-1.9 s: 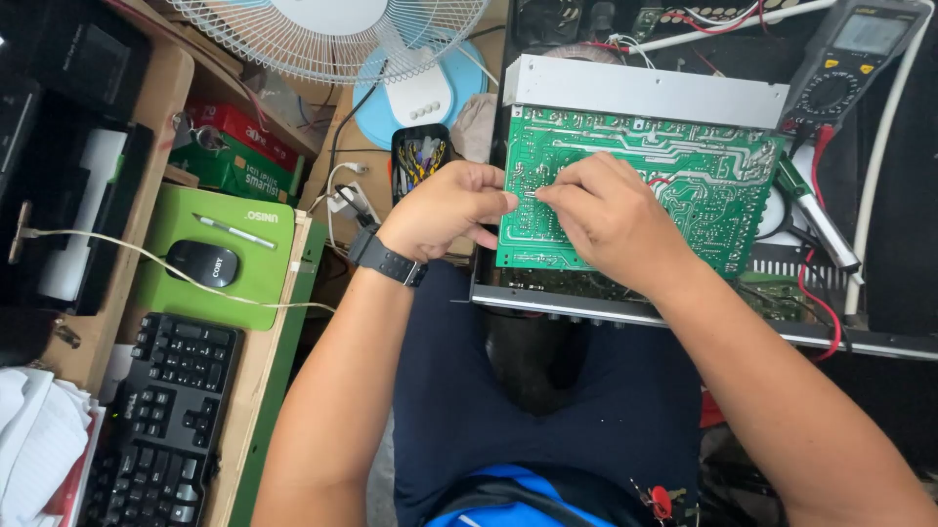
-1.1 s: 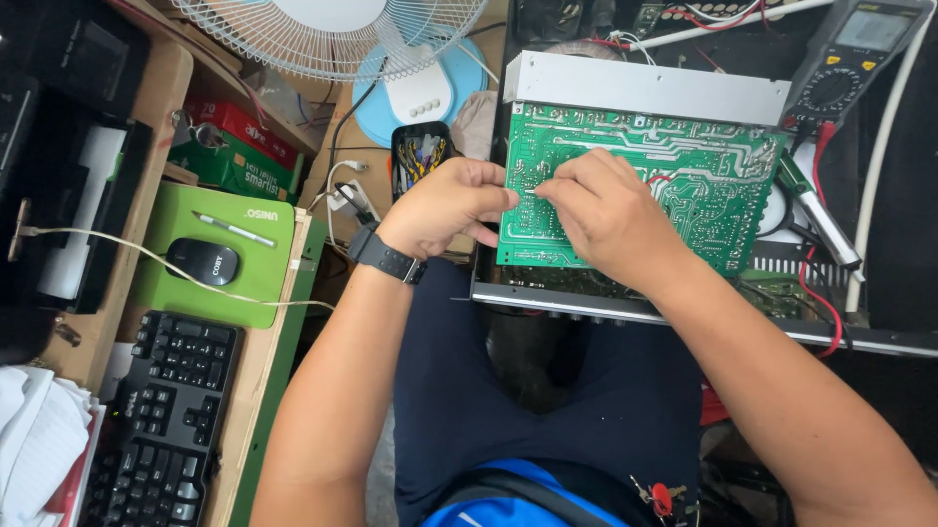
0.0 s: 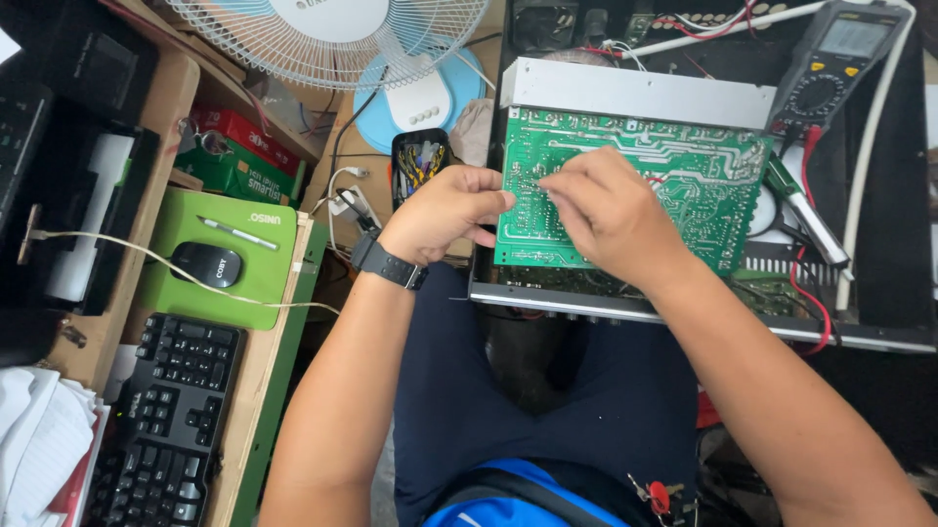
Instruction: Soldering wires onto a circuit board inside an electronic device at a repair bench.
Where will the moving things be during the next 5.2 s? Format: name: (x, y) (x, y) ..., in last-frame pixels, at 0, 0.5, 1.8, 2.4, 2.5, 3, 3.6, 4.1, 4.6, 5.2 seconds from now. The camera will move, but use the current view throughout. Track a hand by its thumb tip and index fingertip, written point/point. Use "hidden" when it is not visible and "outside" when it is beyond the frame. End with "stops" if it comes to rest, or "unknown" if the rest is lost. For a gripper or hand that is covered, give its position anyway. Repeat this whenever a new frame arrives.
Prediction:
green circuit board with aluminium heatsink: (633, 171) (627, 182) (634, 167) (630, 184) (629, 179) (661, 121) (625, 102) (590, 161) (606, 187) (613, 189)
left hand: (509, 200)/(517, 198) (517, 188)/(516, 204) (511, 196)/(522, 205) (503, 201)/(502, 211) (506, 199)/(508, 208) (523, 133)/(504, 146) (488, 100)/(471, 111) (469, 177)/(471, 183) (478, 195)/(483, 195) (481, 196)/(460, 210)
right hand: (554, 188)/(545, 188) (850, 187)/(854, 152) (876, 171)/(868, 159) (696, 130)/(715, 61) (657, 137)/(665, 86) (690, 70)/(701, 28) (656, 33)/outside (620, 103)/(629, 58) (636, 131)/(650, 77) (755, 203)/(753, 206)

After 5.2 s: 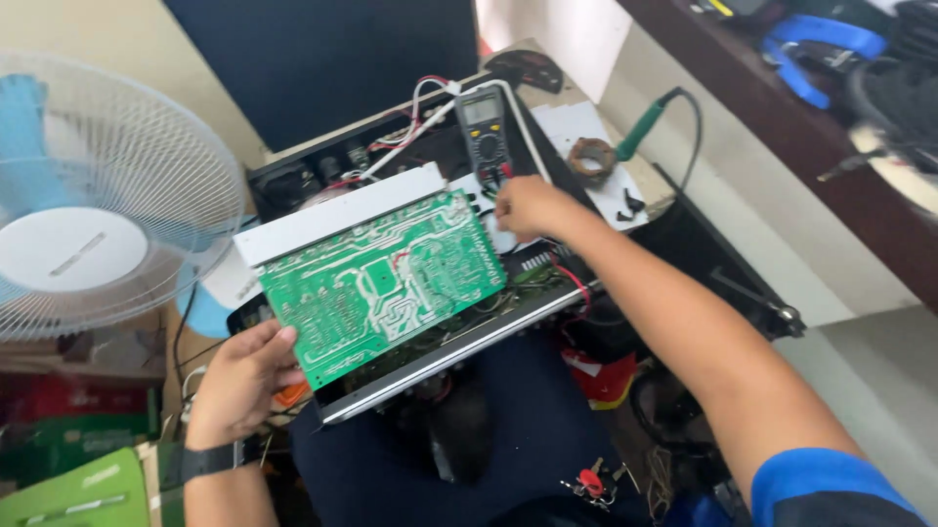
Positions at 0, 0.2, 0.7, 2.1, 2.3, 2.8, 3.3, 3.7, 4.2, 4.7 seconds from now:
green circuit board with aluminium heatsink: (375, 274) (374, 274) (367, 275) (397, 247) stops
small coil of solder wire: hidden hidden hidden (346, 379) (319, 395) (270, 379) (276, 369) (278, 369) (289, 372) (272, 387)
left hand: (293, 331)/(281, 352) (294, 331)/(286, 353) (287, 330)/(284, 348) (302, 325)/(318, 316) (294, 317)/(317, 317) (270, 304)/(312, 327) (287, 332)/(308, 331) (289, 351)/(316, 319) (289, 358)/(313, 316) (302, 330)/(317, 318)
right hand: (500, 224)/(502, 226) (484, 221)/(492, 228) (505, 192)/(507, 218) (343, 360)/(341, 344) (318, 370)/(319, 356) (278, 376)/(272, 369) (280, 366)/(268, 375) (287, 360)/(283, 376) (344, 401)/(324, 376) (306, 324)/(294, 326)

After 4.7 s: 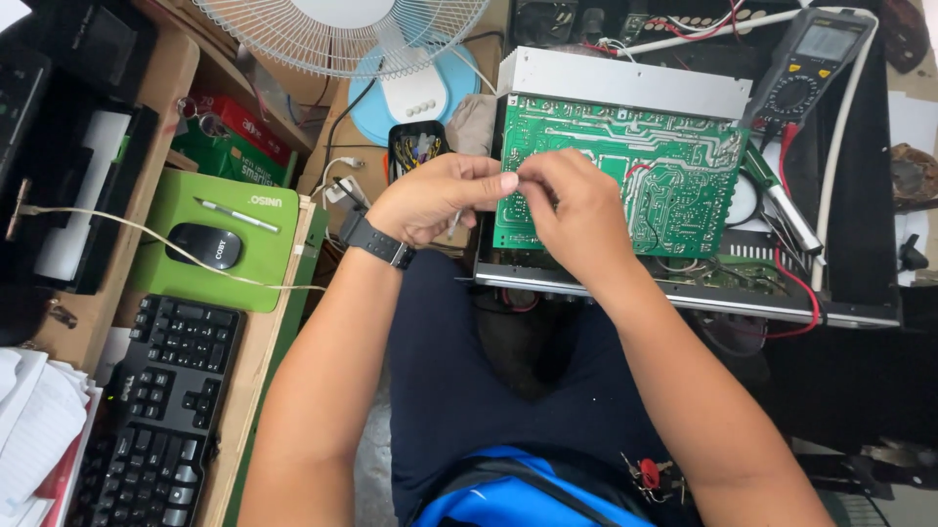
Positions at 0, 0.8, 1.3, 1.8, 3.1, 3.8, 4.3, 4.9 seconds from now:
small coil of solder wire: (456, 221) (443, 226) (443, 229) (443, 227) (477, 230) (484, 247) stops
left hand: (513, 185)/(516, 179) (497, 175)/(510, 182) (494, 175)/(510, 177) (499, 164)/(510, 175) (509, 161)/(515, 161) (526, 162)/(511, 164) (517, 166)/(513, 175) (506, 174)/(501, 181)
right hand: (526, 181)/(518, 177) (588, 180)/(588, 170) (523, 168)/(511, 154) (517, 166)/(505, 168) (553, 169)/(551, 165) (539, 161)/(528, 141) (576, 154)/(567, 130) outside

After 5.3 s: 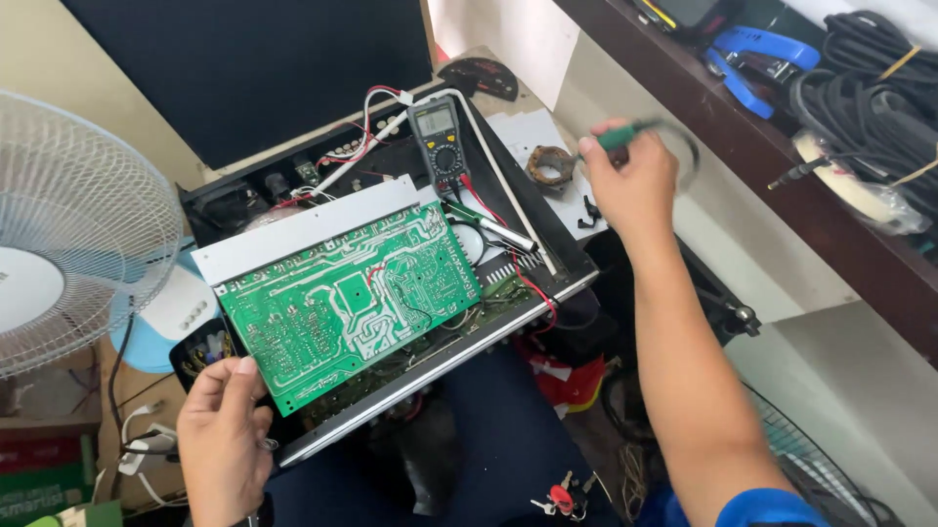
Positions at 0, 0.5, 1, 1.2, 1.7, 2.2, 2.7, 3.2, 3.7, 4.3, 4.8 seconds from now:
green-handled soldering iron: (611, 141) (598, 209) (615, 187) (615, 192) (611, 205) (586, 220) (444, 245) (407, 263) (388, 266) stops
right hand: (591, 145)/(593, 138) (577, 207)/(571, 196) (589, 178)/(594, 185) (589, 178)/(593, 194) (585, 197)/(586, 190) (598, 212)/(592, 211) (452, 259)/(445, 234) (402, 264)/(409, 258) (380, 261)/(389, 259) (383, 266)/(389, 265) (380, 268)/(388, 267)

